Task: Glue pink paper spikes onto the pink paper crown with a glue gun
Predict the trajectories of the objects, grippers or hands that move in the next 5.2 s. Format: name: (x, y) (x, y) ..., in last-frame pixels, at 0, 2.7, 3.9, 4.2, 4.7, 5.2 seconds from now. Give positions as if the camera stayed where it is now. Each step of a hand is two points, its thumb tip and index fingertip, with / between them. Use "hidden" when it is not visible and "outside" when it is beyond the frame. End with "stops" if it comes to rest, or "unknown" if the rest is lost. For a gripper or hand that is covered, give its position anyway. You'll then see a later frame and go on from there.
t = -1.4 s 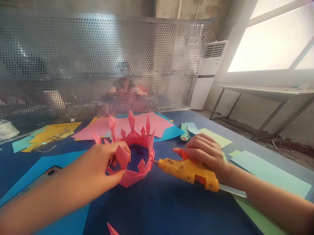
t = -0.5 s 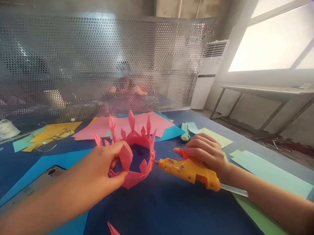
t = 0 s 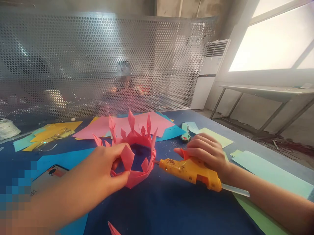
yellow glue gun: (191, 172) (197, 170) (199, 215) (199, 213) (200, 214) (206, 229)
pink folded paper spike: (114, 230) hidden (151, 215) stops
left hand: (130, 169)/(126, 174) (164, 218)/outside (155, 186)/(151, 201) stops
right hand: (176, 151)/(187, 156) (181, 149)/(191, 157) (180, 192)/(182, 190) (181, 190)/(183, 189) (180, 189)/(183, 189) (180, 194)/(182, 192)

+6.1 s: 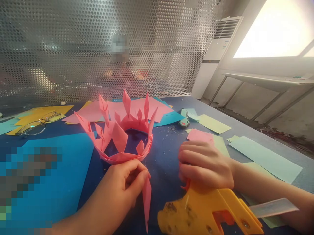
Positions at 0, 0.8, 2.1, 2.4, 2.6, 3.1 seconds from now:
yellow glue gun: (207, 212) (203, 201) (201, 142) (199, 143) (197, 144) (195, 146)
pink folded paper spike: (147, 197) (146, 197) hidden (107, 133) (106, 137) (107, 142)
right hand: (179, 175)/(183, 176) (181, 175)/(183, 175) (188, 131)/(190, 136) (186, 135)/(186, 134) (185, 135)/(184, 134) (183, 138)/(180, 134)

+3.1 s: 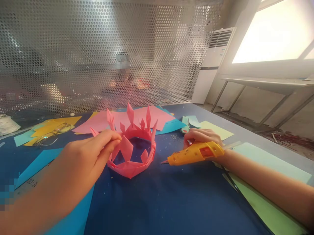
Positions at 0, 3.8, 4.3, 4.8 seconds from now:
yellow glue gun: (195, 153) (192, 154) (192, 154) (203, 111)
left hand: (118, 142)/(121, 145) (112, 171)/(116, 179) unknown
right hand: (184, 146)/(181, 142) (181, 146)/(183, 144) (181, 146)/(183, 144) (195, 117)/(197, 113)

